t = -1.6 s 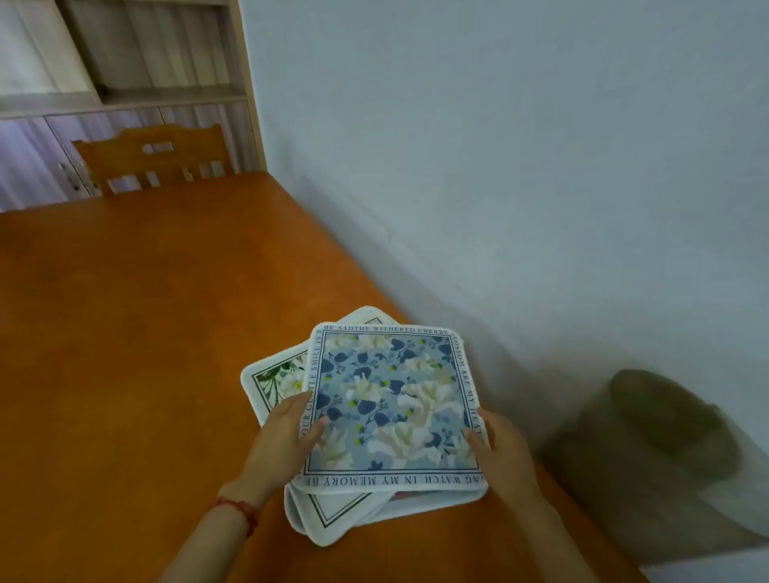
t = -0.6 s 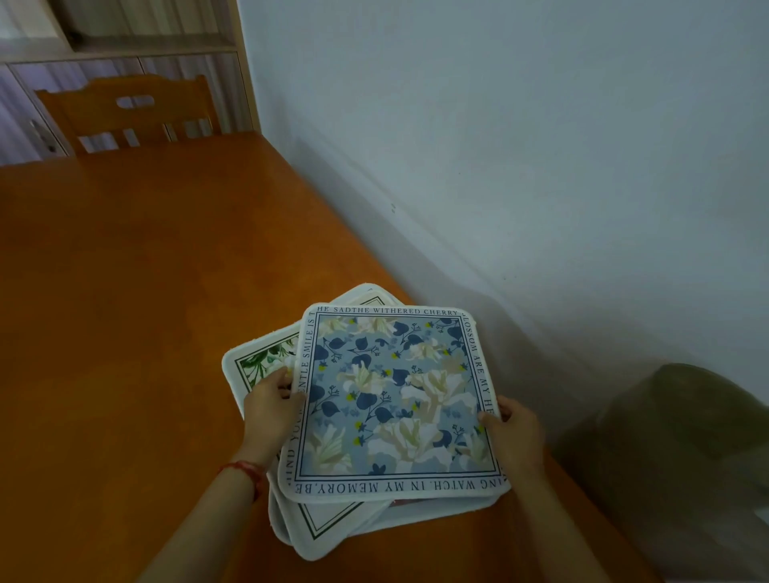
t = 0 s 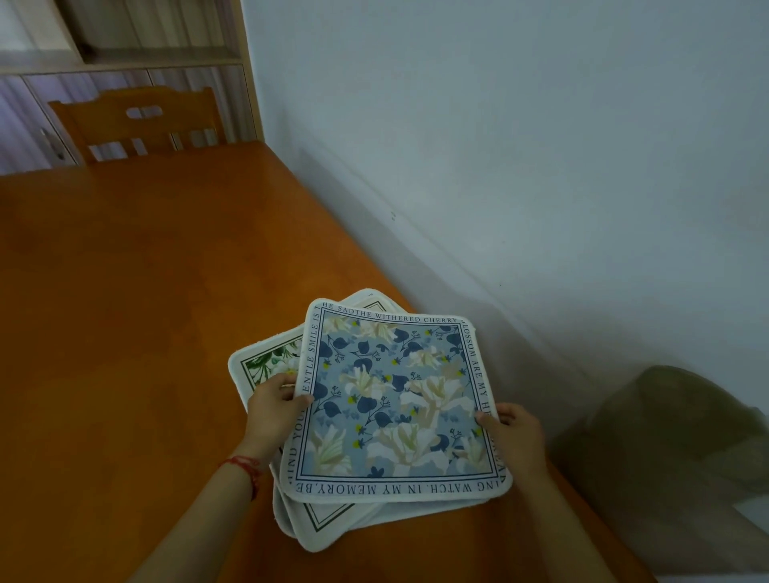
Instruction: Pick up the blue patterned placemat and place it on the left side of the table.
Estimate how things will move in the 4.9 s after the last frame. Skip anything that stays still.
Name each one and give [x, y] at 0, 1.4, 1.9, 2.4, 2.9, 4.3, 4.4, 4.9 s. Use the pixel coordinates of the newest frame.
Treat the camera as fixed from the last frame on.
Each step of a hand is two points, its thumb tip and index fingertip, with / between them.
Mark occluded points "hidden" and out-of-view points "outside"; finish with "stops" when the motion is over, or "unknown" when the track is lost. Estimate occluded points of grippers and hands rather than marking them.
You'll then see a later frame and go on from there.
blue floral placemat: [390, 396] outside hidden hidden hidden hidden hidden hidden
left hand: [310, 393]/[308, 381] outside unknown
right hand: [477, 410]/[485, 410] outside outside unknown

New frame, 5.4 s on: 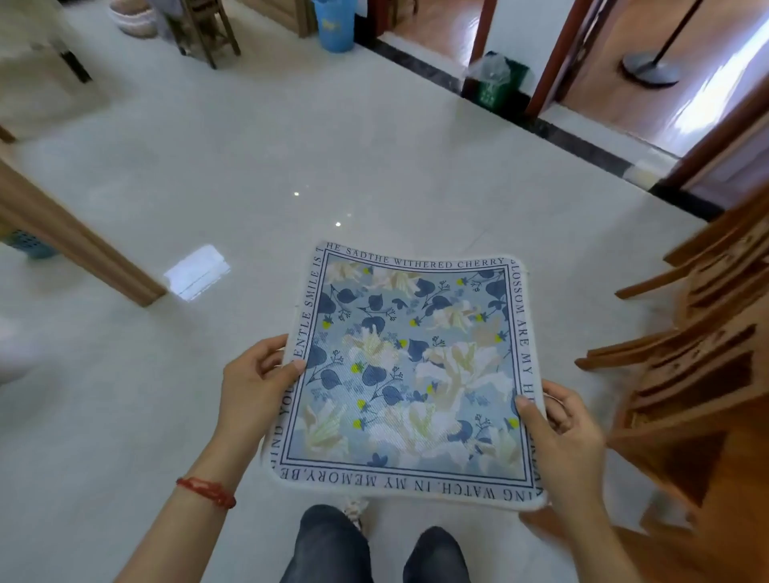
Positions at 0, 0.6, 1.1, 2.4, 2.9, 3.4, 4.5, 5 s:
blue floral placemat: [410, 368] [503, 281] [592, 202] outside outside outside outside outside
left hand: [303, 357]/[299, 335] [419, 245]/[422, 226] [522, 163]/[525, 149] [742, 134]/[763, 125] outside outside outside outside
right hand: [519, 398]/[528, 385] [597, 329]/[610, 319] [685, 239]/[694, 232] outside outside outside outside outside

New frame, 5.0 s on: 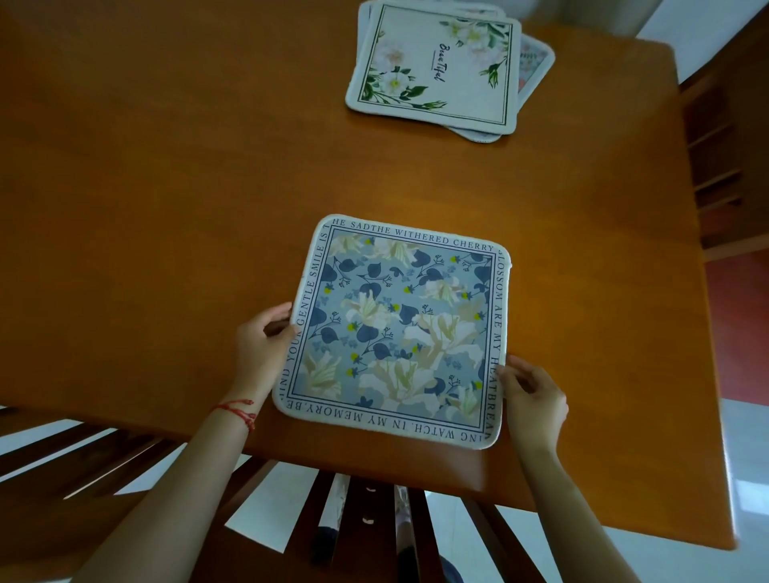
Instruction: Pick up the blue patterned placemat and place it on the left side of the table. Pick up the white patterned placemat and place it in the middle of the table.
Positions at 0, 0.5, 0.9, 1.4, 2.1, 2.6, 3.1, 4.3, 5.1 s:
left hand: [297, 325]/[291, 303] [297, 317]/[301, 295] [295, 324]/[297, 302] [296, 322]/[301, 301] [330, 354]/[319, 317] [347, 410]/[340, 358] outside/[322, 524] outside outside
right hand: [503, 367]/[506, 356] [503, 362]/[503, 351] [502, 364]/[502, 353] [503, 363]/[503, 354] [477, 386]/[492, 359] [451, 446]/[473, 399] outside/[506, 557] outside outside

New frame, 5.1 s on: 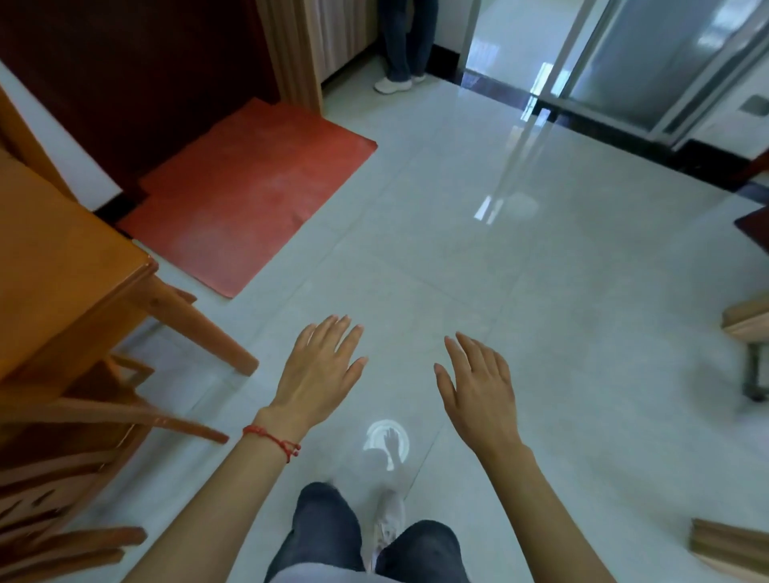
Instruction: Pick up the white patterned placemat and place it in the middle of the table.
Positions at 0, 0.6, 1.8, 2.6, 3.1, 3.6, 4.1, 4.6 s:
left hand: [363, 345]/[350, 336] [332, 218]/[323, 233] [198, 99]/[189, 120] [94, 39]/[87, 57] [30, 2]/[23, 24] outside outside outside
right hand: [443, 352]/[451, 344] [400, 208]/[410, 214] [255, 77]/[253, 74] [140, 14]/[137, 13] outside outside outside outside

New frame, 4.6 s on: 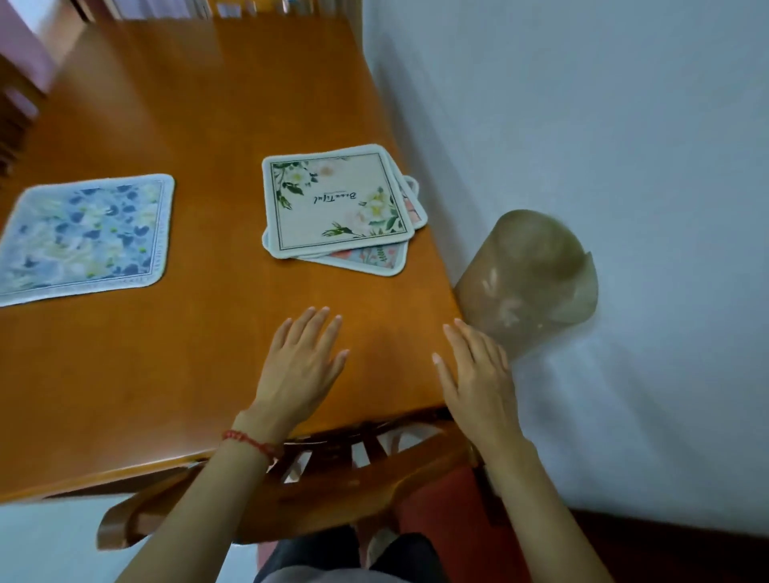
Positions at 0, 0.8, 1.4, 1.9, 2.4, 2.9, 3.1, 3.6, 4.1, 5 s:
white floral placemat with 'Beautiful' lettering: [335, 198] [335, 198] [331, 195] [334, 200] [334, 202] [334, 203] [333, 206] [334, 224] [331, 239] [336, 318]
left hand: [344, 349]/[330, 330] [292, 239]/[279, 234] [278, 222]/[266, 208] [273, 208]/[276, 205] [274, 205]/[267, 198] [276, 202]/[267, 197] [275, 203]/[267, 199] [273, 218]/[266, 214] [262, 231]/[255, 225] [231, 326]/[222, 308]
right hand: [439, 352]/[447, 329] [389, 220]/[399, 215] [385, 200]/[391, 190] [392, 197]/[394, 190] [391, 189]/[398, 190] [384, 186]/[392, 182] [385, 191]/[393, 186] [390, 206]/[396, 200] [389, 219]/[394, 212] [419, 280]/[418, 262]

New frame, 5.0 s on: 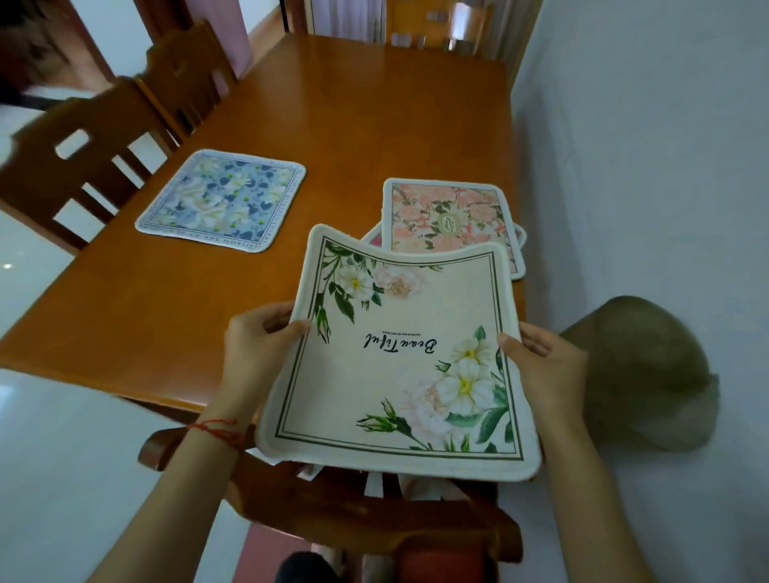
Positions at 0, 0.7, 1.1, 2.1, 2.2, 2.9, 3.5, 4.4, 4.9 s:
white floral placemat with 'Beautiful' lettering: [402, 345] [312, 499] [187, 579] outside outside outside outside outside outside
left hand: [308, 317]/[306, 298] [166, 463]/[171, 431] outside outside outside outside outside outside outside
right hand: [500, 338]/[505, 319] [449, 481]/[463, 450] [344, 520]/[359, 479] outside outside outside outside outside outside

